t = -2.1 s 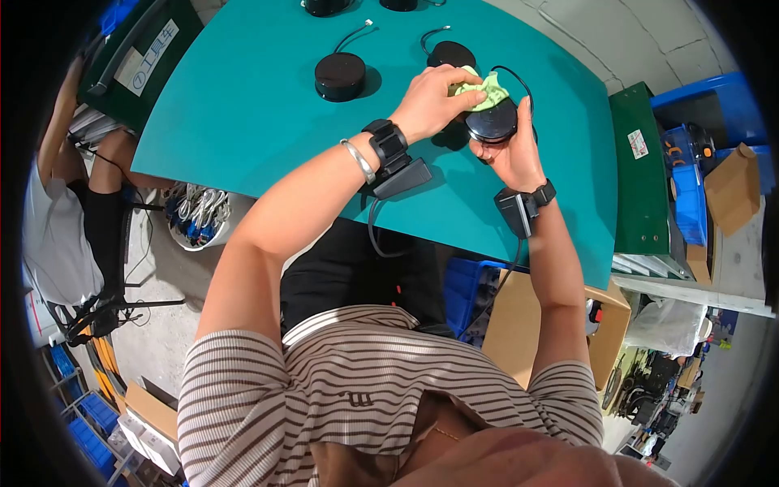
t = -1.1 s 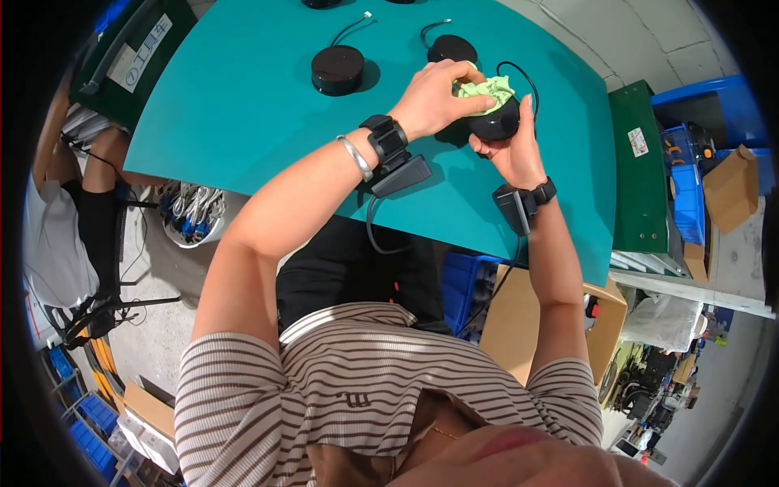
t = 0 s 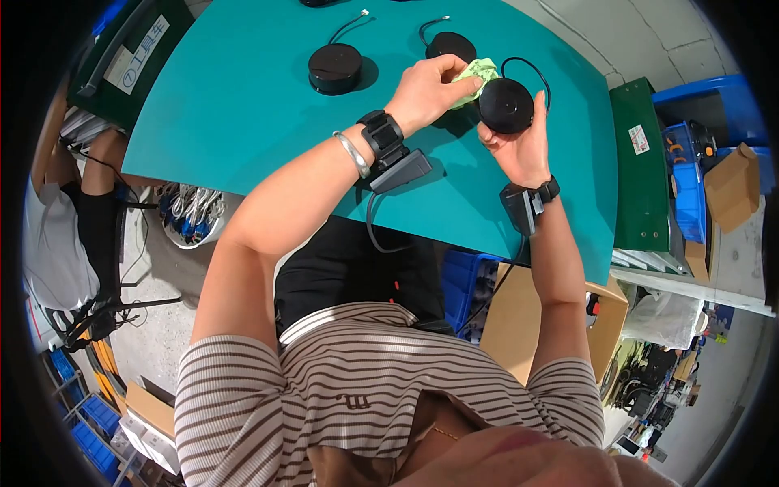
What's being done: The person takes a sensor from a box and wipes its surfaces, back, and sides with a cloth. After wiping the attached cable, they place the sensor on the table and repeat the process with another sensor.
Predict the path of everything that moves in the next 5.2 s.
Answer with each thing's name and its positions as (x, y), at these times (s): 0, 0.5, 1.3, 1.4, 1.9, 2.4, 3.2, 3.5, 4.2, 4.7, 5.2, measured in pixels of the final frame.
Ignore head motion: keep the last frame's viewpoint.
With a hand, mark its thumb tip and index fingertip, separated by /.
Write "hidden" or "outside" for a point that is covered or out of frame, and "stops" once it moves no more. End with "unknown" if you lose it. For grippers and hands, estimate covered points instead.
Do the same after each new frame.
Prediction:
light green cloth: (475, 80) (471, 93) (483, 96) (483, 95) (480, 68) (497, 102) (465, 94) (470, 84) (478, 92) (502, 77) (483, 94)
round black sensor with cable: (505, 106) (503, 103) (499, 115) (496, 114) (487, 103) (496, 123) (484, 98) (481, 97) (490, 104) (493, 103) (505, 86)
left hand: (479, 84)/(471, 79) (480, 91)/(471, 87) (491, 108)/(472, 89) (491, 109)/(469, 89) (483, 83)/(471, 80) (496, 116)/(503, 90) (480, 84)/(480, 68) (481, 83)/(479, 74) (486, 77)/(482, 54) (472, 93)/(508, 75) (476, 108)/(498, 62)
right hand: (543, 93)/(489, 90) (542, 95)/(490, 96) (532, 93)/(478, 101) (530, 94)/(477, 104) (508, 98)/(474, 100) (523, 95)/(476, 106) (496, 106)/(481, 89) (475, 114)/(488, 82) (502, 104)/(482, 90) (519, 95)/(483, 97) (510, 100)/(511, 81)

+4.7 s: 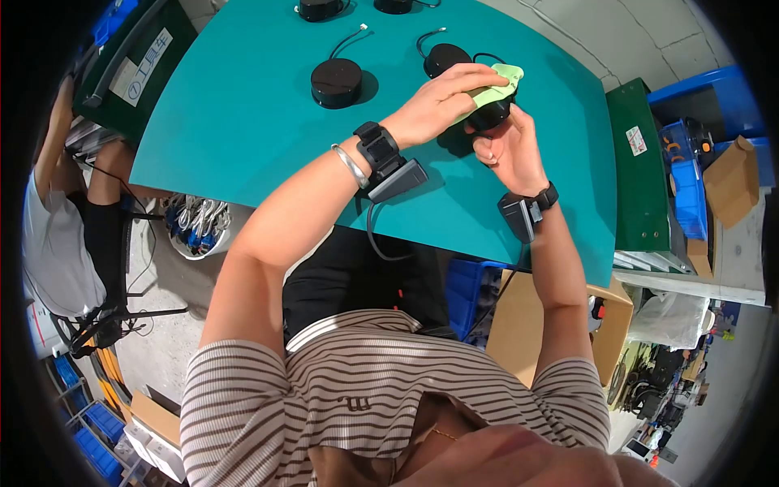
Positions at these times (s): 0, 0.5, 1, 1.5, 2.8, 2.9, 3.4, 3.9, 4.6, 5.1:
light green cloth: (497, 86) (475, 105) (472, 108) (463, 107) (516, 118) (516, 117) (543, 112) (520, 92) (529, 70) (529, 70)
round black sensor with cable: (489, 112) (501, 95) (501, 95) (483, 105) (511, 129) (512, 130) (517, 122) (536, 113) (498, 110) (494, 106)
left hand: (469, 103)/(503, 84) (473, 118)/(492, 72) (488, 113)/(487, 69) (478, 97)/(468, 87) (487, 153)/(514, 98) (485, 153)/(516, 101) (491, 145)/(514, 92) (474, 93)/(470, 77) (494, 144)/(505, 77) (492, 93)/(495, 95)
right hand: (514, 103)/(480, 107) (505, 109)/(507, 89) (497, 116)/(512, 79) (472, 133)/(490, 84) (521, 107)/(475, 115) (521, 106)/(477, 111) (532, 103)/(490, 103) (569, 106)/(518, 78) (520, 112)/(506, 81) (556, 108)/(554, 81)

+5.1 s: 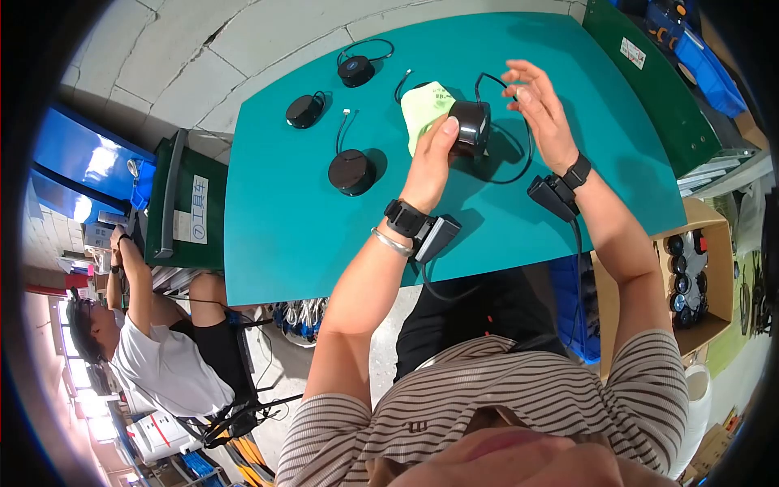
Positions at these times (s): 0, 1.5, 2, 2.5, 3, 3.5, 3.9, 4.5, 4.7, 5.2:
round black sensor with cable: (469, 128) (452, 108) (439, 114) (465, 134) (475, 135) (452, 108) (447, 107) (443, 111) (443, 113) (449, 119)
left hand: (455, 122)/(468, 115) (470, 129)/(435, 93) (461, 132)/(419, 93) (475, 151)/(457, 108) (463, 127)/(481, 119) (419, 104)/(456, 99) (422, 105)/(450, 100) (417, 102)/(444, 106) (419, 105)/(444, 108) (437, 110)/(449, 112)
right hand: (519, 93)/(506, 65) (476, 147)/(464, 121) (481, 140)/(471, 129) (516, 92)/(508, 87) (497, 111)/(484, 107) (499, 109)/(478, 100) (487, 123)/(476, 105) (484, 127)/(479, 117) (483, 131)/(476, 122) (483, 131)/(483, 122)

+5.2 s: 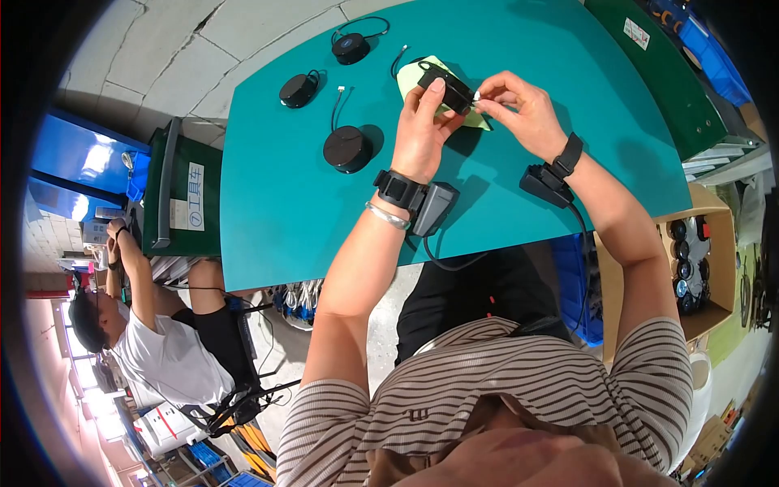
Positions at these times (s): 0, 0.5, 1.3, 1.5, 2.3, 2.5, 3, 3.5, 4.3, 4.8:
round black sensor with cable: (447, 91) (447, 91) (445, 95) (444, 96) (449, 95) (453, 96) (464, 81) (617, 21) (722, 282) (702, 293)
left hand: (433, 82)/(446, 84) (445, 85)/(435, 82) (446, 85)/(438, 89) (446, 86)/(436, 89) (477, 108)/(424, 78) (483, 116)/(431, 76) (465, 95)/(438, 71) (478, 114)/(475, 123) (640, 204)/(638, 188) (648, 218)/(656, 191)
right hand: (482, 103)/(482, 94) (480, 107)/(483, 97) (481, 104)/(482, 90) (478, 107)/(482, 92) (473, 124)/(470, 84) (467, 129)/(469, 87) (480, 101)/(476, 70) (630, 38)/(622, 13) (720, 280)/(719, 281) (676, 300)/(671, 309)

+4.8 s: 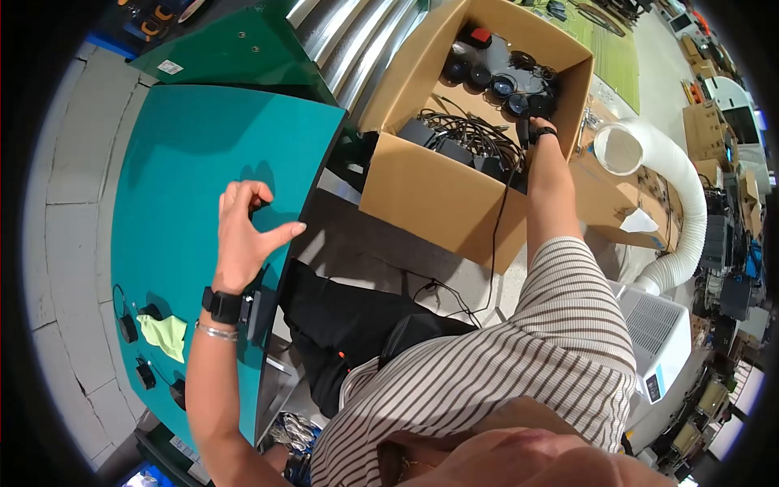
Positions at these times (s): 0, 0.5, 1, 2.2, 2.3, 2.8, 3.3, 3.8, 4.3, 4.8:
round black sensor with cable: (536, 88) (534, 109) (532, 126) hidden hidden hidden hidden hidden hidden hidden
round black sensor with short cable: (179, 392) hidden hidden hidden (178, 397) (172, 383) stops
round black sensor with blue logo: (128, 329) (128, 329) (128, 329) (128, 329) (128, 329) (128, 329) (128, 329) (129, 318) (104, 347) (148, 368)
left hand: (297, 226)/(267, 201) (300, 227)/(270, 199) (304, 224)/(271, 197) (164, 394)/(149, 395) (180, 397)/(161, 398) (179, 390)/(156, 386) (178, 383)/(155, 372) (130, 309)/(116, 314) (101, 351)/(94, 344) (159, 381)/(133, 375)
right hand: (526, 116)/(533, 125) (522, 128)/(523, 137) (530, 134)/(527, 138) (140, 431)/(139, 421) (145, 433)/(146, 426) (151, 364)/(164, 371) (158, 369)/(162, 365) (147, 346)/(159, 354) (141, 345)/(156, 360) (131, 353)/(142, 357)

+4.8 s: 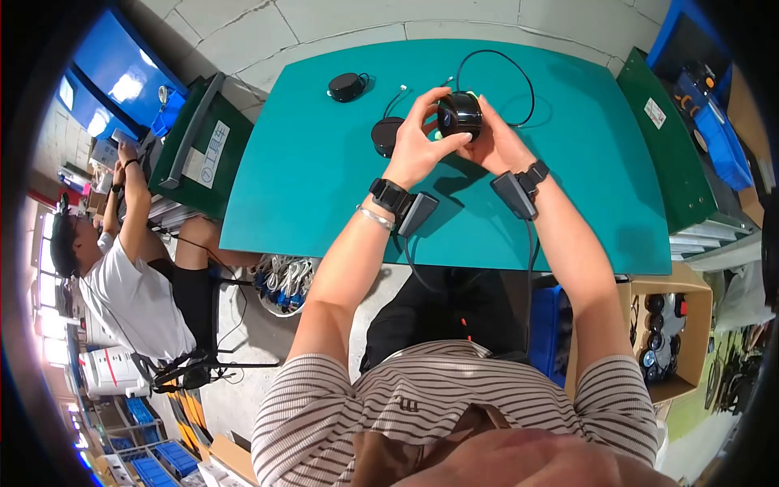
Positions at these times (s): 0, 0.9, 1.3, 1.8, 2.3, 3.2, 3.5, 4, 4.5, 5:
light green cloth: (465, 134) (469, 130) (472, 130) (472, 138) (466, 135) (465, 124) (454, 133) (447, 128) (448, 114) (442, 123)
round black sensor with blue logo: (459, 116) (500, 113) (486, 117) (480, 135) (472, 134) (480, 126) (484, 124) (478, 133) (499, 109) (496, 108)
left hand: (467, 137)/(446, 89) (466, 140)/(459, 136) (482, 141)/(476, 129) (470, 125)/(470, 109) (462, 120)/(469, 108) (472, 126)/(468, 96) (445, 108)/(465, 103) (452, 109)/(458, 108) (425, 98)/(446, 99) (425, 105)/(440, 101)
right hand: (486, 97)/(456, 103) (526, 111)/(499, 93) (490, 133)/(486, 99) (477, 154)/(475, 112) (474, 163)/(466, 116) (480, 149)/(481, 104) (504, 131)/(483, 110) (501, 142)/(474, 117) (520, 119)/(499, 101) (507, 116)/(499, 97)

